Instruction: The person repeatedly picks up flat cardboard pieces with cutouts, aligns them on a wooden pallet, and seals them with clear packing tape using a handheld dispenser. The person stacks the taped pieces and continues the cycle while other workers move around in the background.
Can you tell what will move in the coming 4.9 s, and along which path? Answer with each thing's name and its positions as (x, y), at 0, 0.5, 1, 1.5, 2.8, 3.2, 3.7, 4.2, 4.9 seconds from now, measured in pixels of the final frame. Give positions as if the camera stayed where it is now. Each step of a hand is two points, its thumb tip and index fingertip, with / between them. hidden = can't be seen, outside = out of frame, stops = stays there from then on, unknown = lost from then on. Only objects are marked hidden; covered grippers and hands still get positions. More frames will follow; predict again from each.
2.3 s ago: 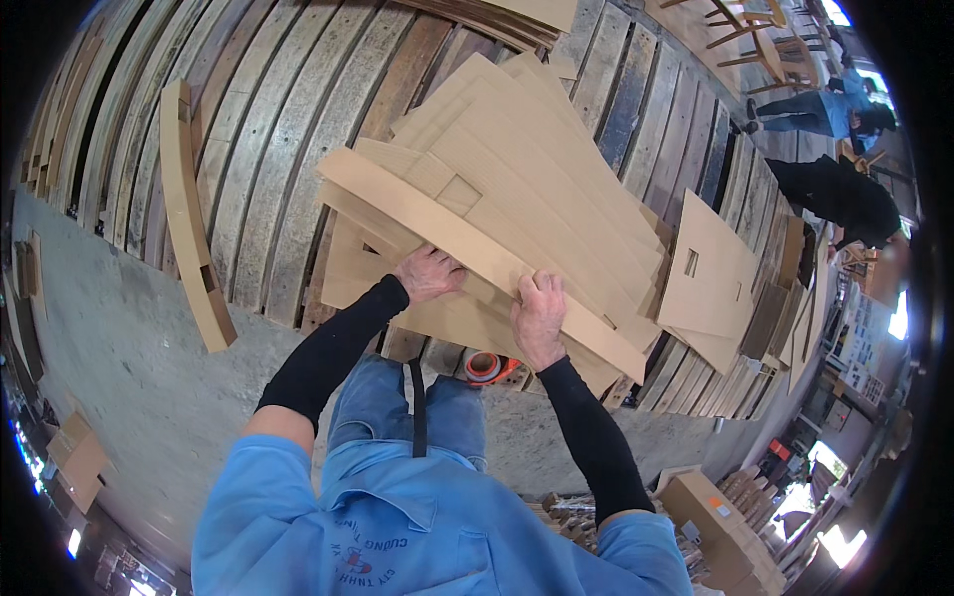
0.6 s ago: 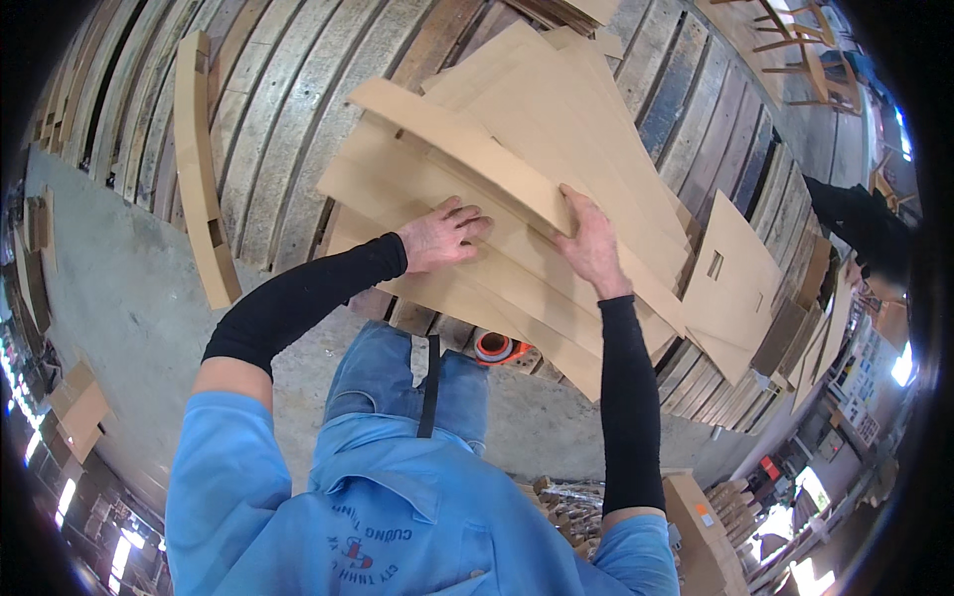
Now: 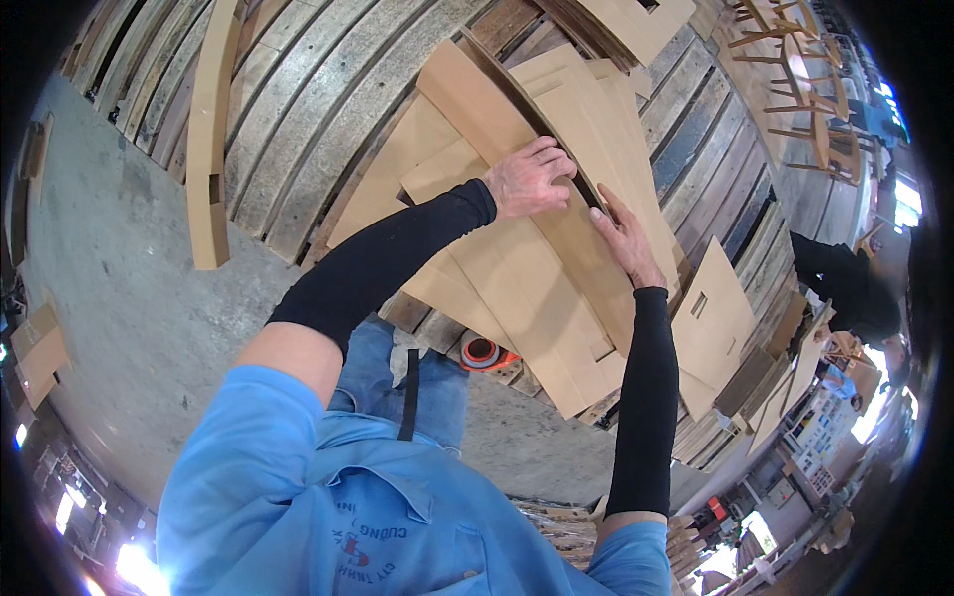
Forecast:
orange tape dispenser: (486, 355) (486, 355) (486, 355) (486, 355) (469, 351) (538, 363) (582, 185) (589, 262) (581, 234)
foldable cardboard piece with cutouts: (544, 201) (547, 200) (520, 224) (489, 227) (567, 198) (543, 200) (533, 201) (535, 201) (541, 199)
left hand: (561, 207)/(559, 196) (492, 235)/(500, 232) (505, 247)/(531, 223) (513, 249)/(518, 230) (511, 219)/(505, 205) (520, 227)/(512, 213) (526, 228)/(520, 213) (522, 229)/(518, 213) (505, 223)/(516, 179)
right hand: (590, 215)/(603, 193) (541, 251)/(582, 195) (535, 264)/(544, 216) (548, 255)/(537, 221) (463, 347)/(472, 344) (521, 372)/(530, 346) (573, 204)/(578, 176) (572, 285)/(581, 255) (543, 260)/(550, 228)

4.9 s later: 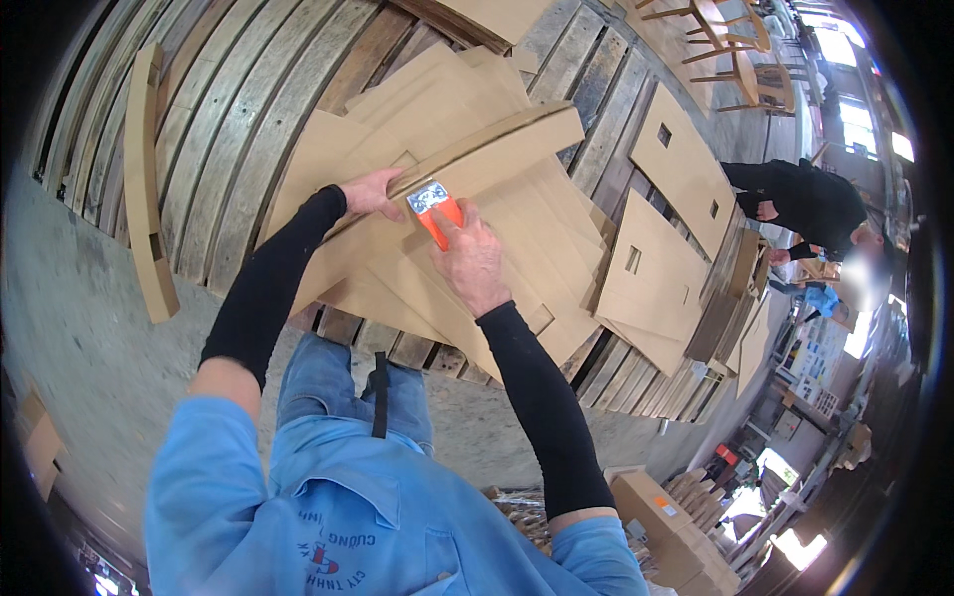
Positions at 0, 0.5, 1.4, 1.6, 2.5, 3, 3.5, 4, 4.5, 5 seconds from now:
orange tape dispenser: (437, 212) (427, 210) (441, 237) (452, 303) (400, 337) (413, 348) stops
foldable cardboard piece with cutouts: (420, 191) (409, 198) (406, 202) (378, 212) (154, 184) stops
foldable cardboard piece with cutouts: (470, 250) (470, 250) (470, 250) (470, 250) (464, 242) (471, 250) (427, 250) (428, 251) (445, 261) (423, 270)
left hand: (402, 222)/(409, 179) (409, 222)/(401, 185) (439, 210)/(432, 178) (412, 226)/(405, 186) (333, 206)/(311, 178) (313, 216)/(300, 191) (320, 311)/(325, 282) (371, 312)/(380, 293) (376, 296)/(375, 278) (390, 287)/(378, 274)
right hand: (440, 247)/(440, 215) (431, 245)/(430, 209) (445, 247)/(449, 236) (461, 308)/(465, 283) (414, 353)/(420, 333) (444, 351)/(464, 317) (411, 334)/(405, 309) (447, 325)/(430, 307) (460, 258)/(473, 206) (470, 267)/(471, 253)

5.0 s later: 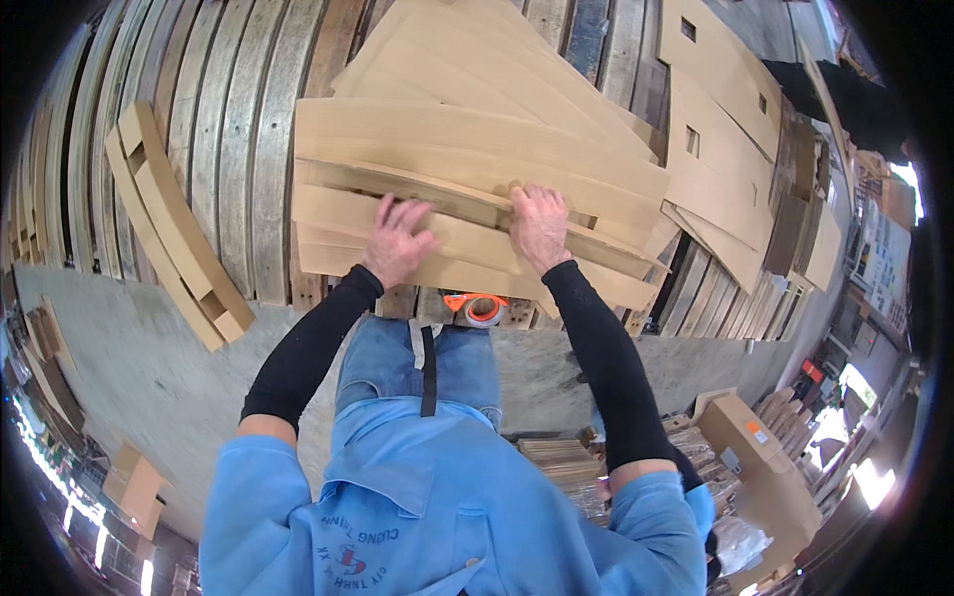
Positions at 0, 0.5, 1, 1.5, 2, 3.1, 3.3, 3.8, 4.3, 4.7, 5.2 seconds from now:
orange tape dispenser: (477, 308) (477, 308) (477, 308) (477, 308) (477, 308) (477, 308) (477, 308) (477, 308) (461, 313) (455, 336) (512, 155)
foldable cardboard piece with cutouts: (465, 226) (476, 132) (461, 130) (457, 130) (444, 142) (447, 164) (447, 179) (454, 174) (471, 164) (467, 163) (453, 171)
left hand: (435, 252)/(419, 242) (438, 186)/(451, 170) (489, 195)/(490, 154) (500, 170)/(493, 133) (435, 175)/(427, 165) (434, 183)/(431, 163) (422, 203)/(423, 183) (444, 209)/(439, 189) (437, 206)/(430, 191) (443, 203)/(440, 183) (450, 205)/(446, 184)
right hand: (517, 211)/(514, 197) (542, 127)/(535, 113) (552, 93)/(522, 61) (531, 129)/(505, 94) (520, 135)/(495, 117) (473, 192)/(462, 151) (477, 210)/(453, 178) (489, 280)/(493, 255) (475, 316)/(482, 297) (473, 336)/(471, 326) (521, 187)/(524, 142)

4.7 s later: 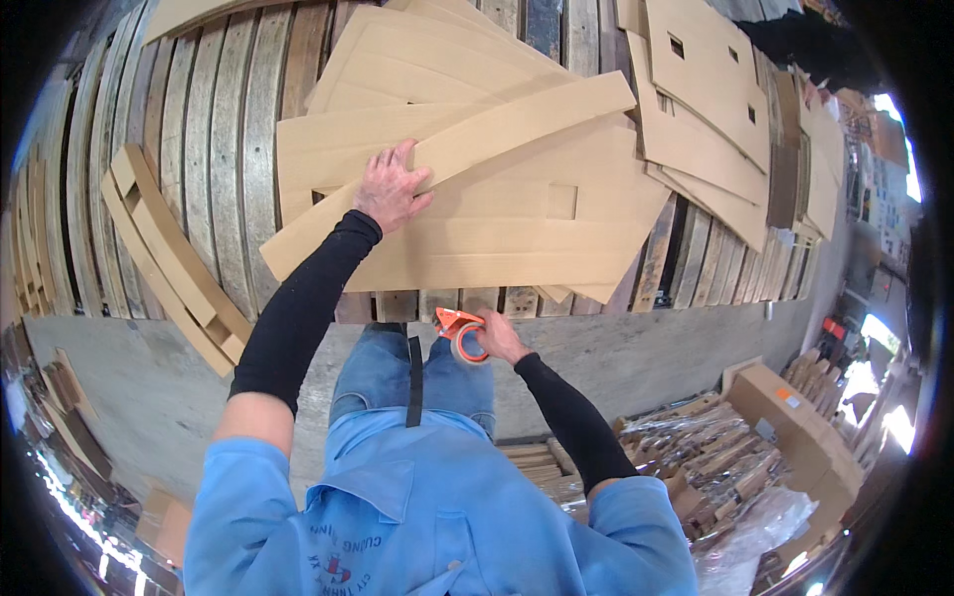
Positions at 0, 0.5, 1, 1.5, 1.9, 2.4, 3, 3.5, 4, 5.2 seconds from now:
orange tape dispenser: (462, 334) (474, 128) (472, 171) (494, 196) (437, 166) (479, 231) (461, 209) (503, 309) (476, 325) (502, 291)
foldable cardboard piece with cutouts: (444, 155) (429, 166) (433, 168) (440, 164) (420, 162) (421, 177) (417, 182) (216, 198) (200, 240) (200, 240)
left hand: (426, 198)/(420, 179) (434, 199)/(427, 179) (439, 197)/(432, 180) (456, 177)/(475, 146) (428, 191)/(415, 150) (435, 203)/(420, 172) (467, 185)/(451, 151) (247, 214)/(225, 210) (322, 235)/(293, 230) (377, 263)/(365, 244)
right hand: (480, 332)/(477, 322) (491, 160)/(486, 116) (486, 200)/(476, 175) (500, 225)/(492, 193) (450, 201)/(438, 168) (486, 260)/(473, 230) (464, 218)/(462, 210) (513, 316)/(511, 288) (499, 328)/(480, 304) (511, 252)/(516, 243)

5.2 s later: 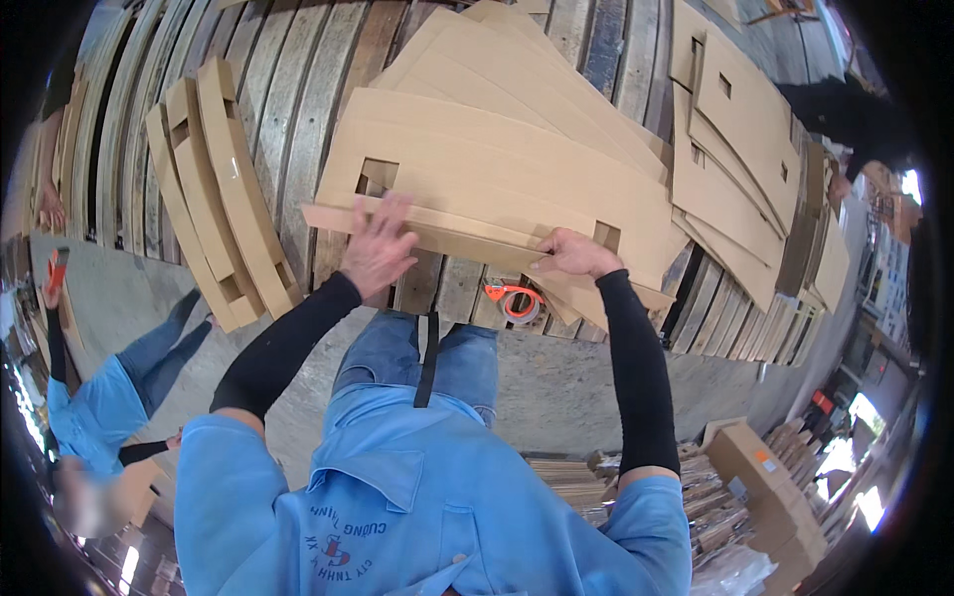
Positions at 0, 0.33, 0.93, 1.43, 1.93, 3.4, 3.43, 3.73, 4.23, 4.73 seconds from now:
orange tape dispenser: (516, 302) (516, 302) (516, 302) (516, 302) (516, 302) (507, 321) (511, 322) (542, 157) (525, 171) (533, 192)
foldable cardboard piece with cutouts: (489, 201) (485, 188) (496, 190) (496, 194) (482, 180) (477, 155) stops
left hand: (408, 247)/(402, 227) (444, 211)/(459, 193) (461, 230)/(468, 204) (471, 220)/(477, 190) (474, 204)/(476, 189) (486, 187)/(476, 172) (486, 187)/(475, 172) (488, 185)/(475, 171) (490, 186)/(477, 172) (502, 175)/(524, 147)
right hand: (535, 262)/(540, 255) (529, 225)/(533, 229) (556, 182)/(562, 142) (544, 182)/(550, 178) (539, 207)/(547, 185) (518, 327)/(523, 316) (519, 328)/(523, 317) (557, 184)/(566, 140) (532, 201)/(534, 172) (536, 225)/(538, 192)

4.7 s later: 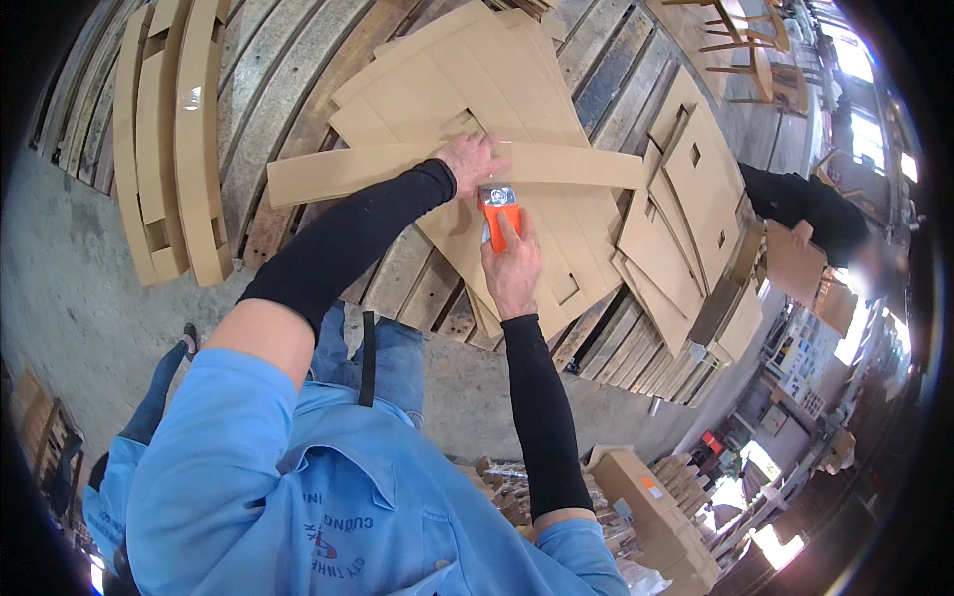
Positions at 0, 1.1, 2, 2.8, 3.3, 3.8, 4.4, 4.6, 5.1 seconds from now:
orange tape dispenser: (499, 213) (467, 233) (442, 314) (431, 280) stops
foldable cardboard piece with cutouts: (459, 165) (440, 181) (371, 177) (100, 153) stops
foldable cardboard piece with cutouts: (507, 216) (507, 216) (507, 216) (496, 201) (499, 192) (486, 200) (467, 214) (473, 197) (469, 195)
left hand: (466, 186)/(495, 164) (442, 206)/(437, 174) (371, 214)/(368, 175) (393, 148)/(374, 144) (337, 156)/(298, 136) (419, 227)/(415, 222) (439, 233)/(449, 223) (449, 222)/(458, 214) (445, 229)/(457, 218)
right hand: (490, 244)/(502, 213) (458, 263)/(467, 233) (449, 323)/(462, 296) (448, 287)/(461, 265) (489, 295)/(498, 255) (489, 284)/(488, 264) (490, 266)/(485, 253) (519, 215)/(546, 179) (522, 215)/(540, 192)

